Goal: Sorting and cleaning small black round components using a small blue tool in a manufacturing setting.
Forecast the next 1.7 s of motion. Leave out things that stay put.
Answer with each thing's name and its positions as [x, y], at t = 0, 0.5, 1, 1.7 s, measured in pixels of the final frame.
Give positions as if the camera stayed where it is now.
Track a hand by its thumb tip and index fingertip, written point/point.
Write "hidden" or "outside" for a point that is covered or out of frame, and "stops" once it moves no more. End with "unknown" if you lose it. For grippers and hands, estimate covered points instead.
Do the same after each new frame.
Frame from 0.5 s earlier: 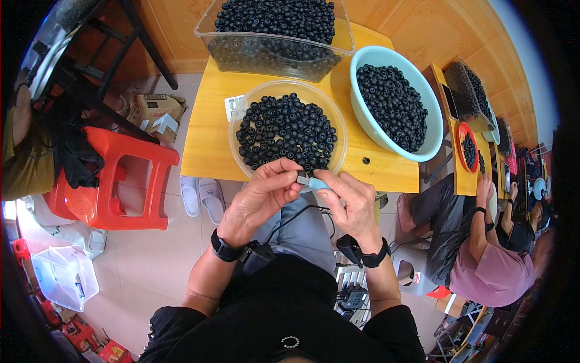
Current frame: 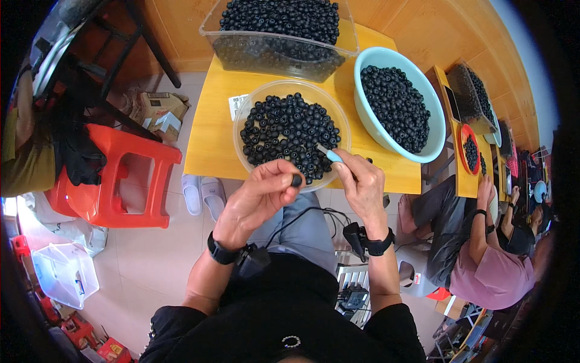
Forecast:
small blue-handled knife: [332, 155] [317, 183] [411, 116] [312, 159]
right hand: [334, 166]/[336, 155] [303, 195]/[304, 175] [398, 121]/[406, 109] [328, 169]/[327, 163]

